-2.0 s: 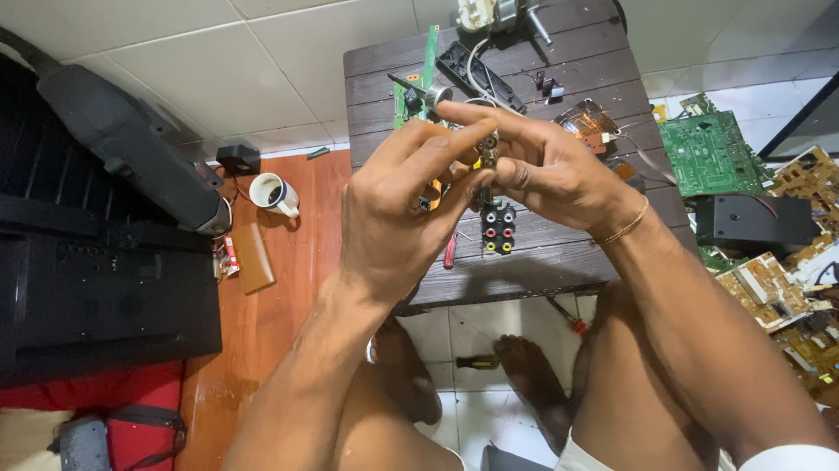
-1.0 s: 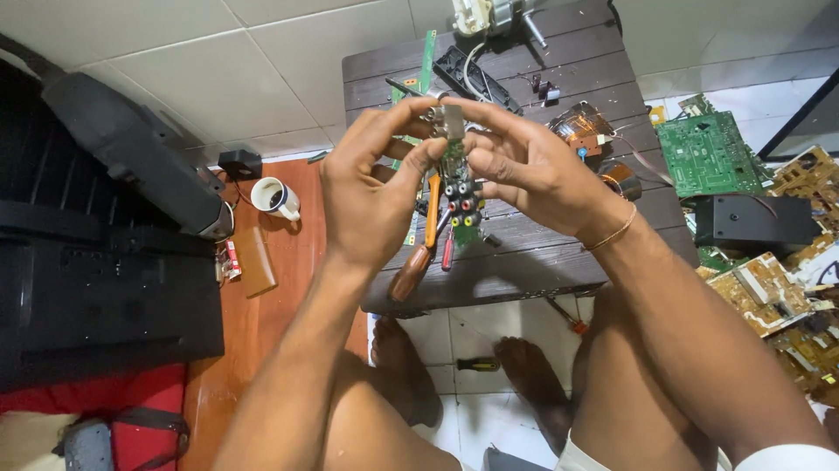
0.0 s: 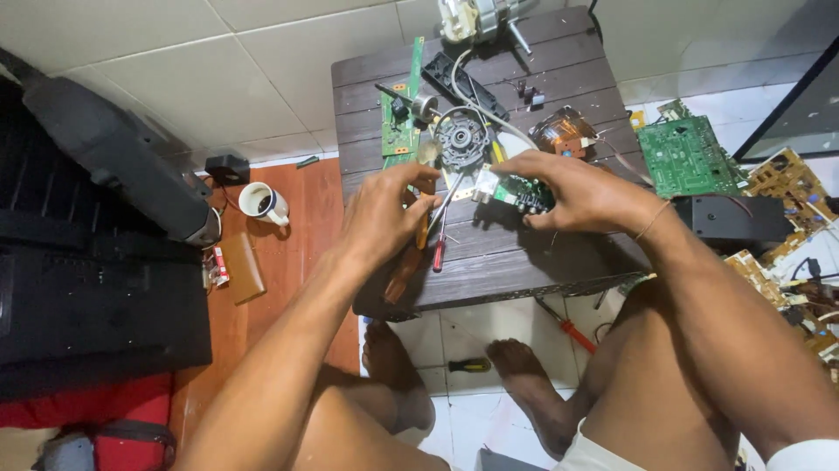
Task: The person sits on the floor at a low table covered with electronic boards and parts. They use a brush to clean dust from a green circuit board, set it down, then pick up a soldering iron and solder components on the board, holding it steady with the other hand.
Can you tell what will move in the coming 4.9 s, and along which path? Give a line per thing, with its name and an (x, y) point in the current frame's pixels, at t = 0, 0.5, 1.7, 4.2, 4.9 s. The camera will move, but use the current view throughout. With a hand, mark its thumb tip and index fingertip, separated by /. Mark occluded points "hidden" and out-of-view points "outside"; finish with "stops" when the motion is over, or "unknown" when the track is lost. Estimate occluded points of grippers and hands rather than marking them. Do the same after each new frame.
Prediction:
left hand: (433, 204)/(437, 177) (436, 203)/(440, 182) (332, 261)/(314, 280) (446, 337)/(446, 329) (413, 348)/(406, 346)
right hand: (532, 221)/(493, 168) (519, 225)/(503, 175) (564, 195)/(551, 171) unknown

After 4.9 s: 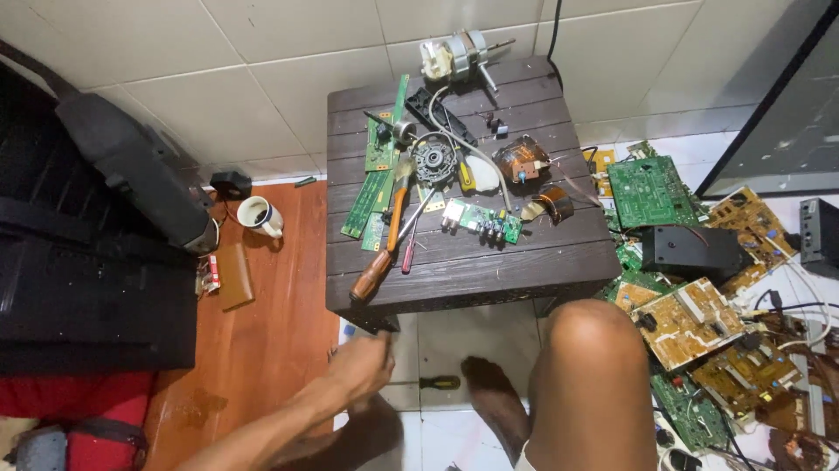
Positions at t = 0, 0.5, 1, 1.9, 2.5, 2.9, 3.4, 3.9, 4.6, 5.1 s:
orange-handled soldering iron: hidden (763, 368) (728, 206) (511, 178) (462, 154) (460, 205) (477, 233) (503, 199) (513, 207) (519, 205)
thin piece of solder wire: hidden hidden hidden (313, 185) (393, 224) (432, 243) (469, 262) (444, 234) (438, 221) (435, 218)
left hand: (386, 360)/(380, 358) (341, 277)/(344, 287) (364, 250)/(367, 250) (300, 194)/(307, 189) (271, 239)/(247, 216) (457, 255)/(460, 246) (462, 255)/(461, 253) (442, 232)/(437, 232) (442, 219)/(443, 217) (440, 220)/(437, 215)

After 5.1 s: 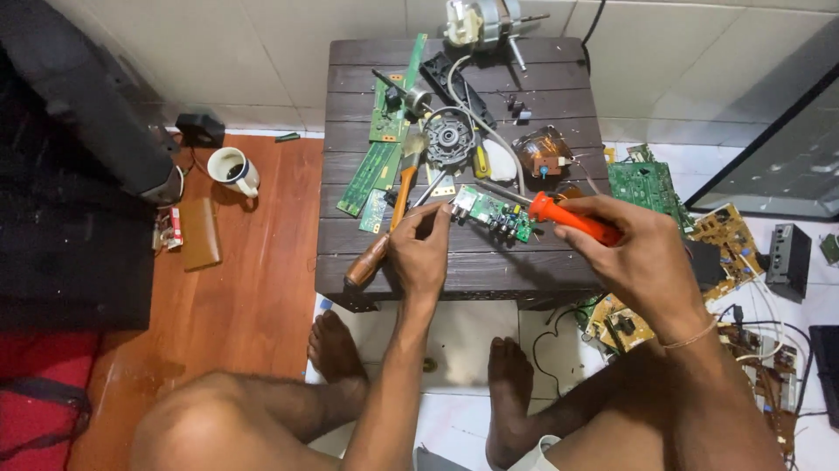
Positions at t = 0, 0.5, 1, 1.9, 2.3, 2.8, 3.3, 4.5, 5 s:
orange-handled soldering iron: (541, 207) (540, 213) (539, 216) (522, 225) stops
right hand: (561, 236)/(567, 205) (563, 242)/(567, 211) (562, 240)/(565, 212) (546, 243)/(546, 217) (546, 244)/(548, 221) stops

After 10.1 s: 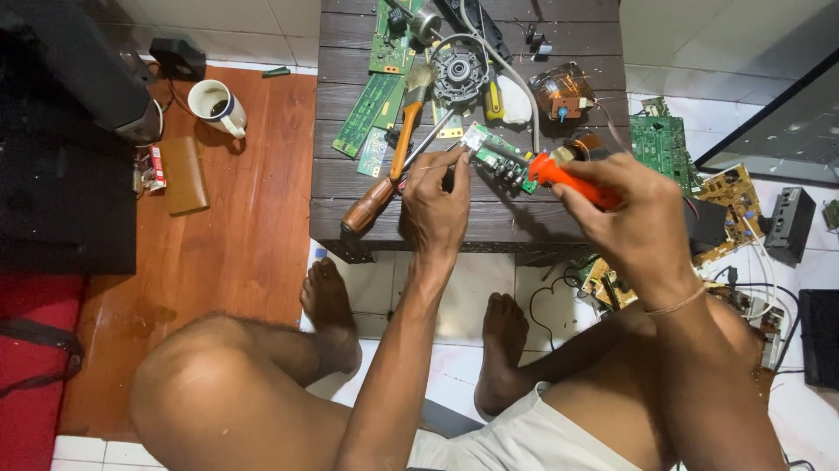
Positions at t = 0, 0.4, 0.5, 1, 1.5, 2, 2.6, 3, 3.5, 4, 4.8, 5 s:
orange-handled soldering iron: (541, 169) (620, 89) (624, 90) (581, 126) (615, 113) (591, 100) (553, 145) (543, 151) (537, 156) stops
thin piece of solder wire: (447, 162) (447, 183) (453, 175) (516, 175) (518, 186) (433, 165) (435, 162) stops
left hand: (463, 160)/(461, 154) (465, 175)/(462, 168) (468, 175)/(466, 166) (510, 183)/(514, 175) (518, 195)/(522, 184) (435, 171)/(434, 166) (443, 174)/(440, 163) stops
right hand: (563, 192)/(570, 167) (615, 135)/(619, 118) (594, 138)/(591, 138) (527, 189)/(529, 174) (550, 172)/(554, 167) (575, 143)/(580, 138) (580, 175)/(590, 145) (571, 177)/(580, 146) (569, 177)/(575, 152) stops

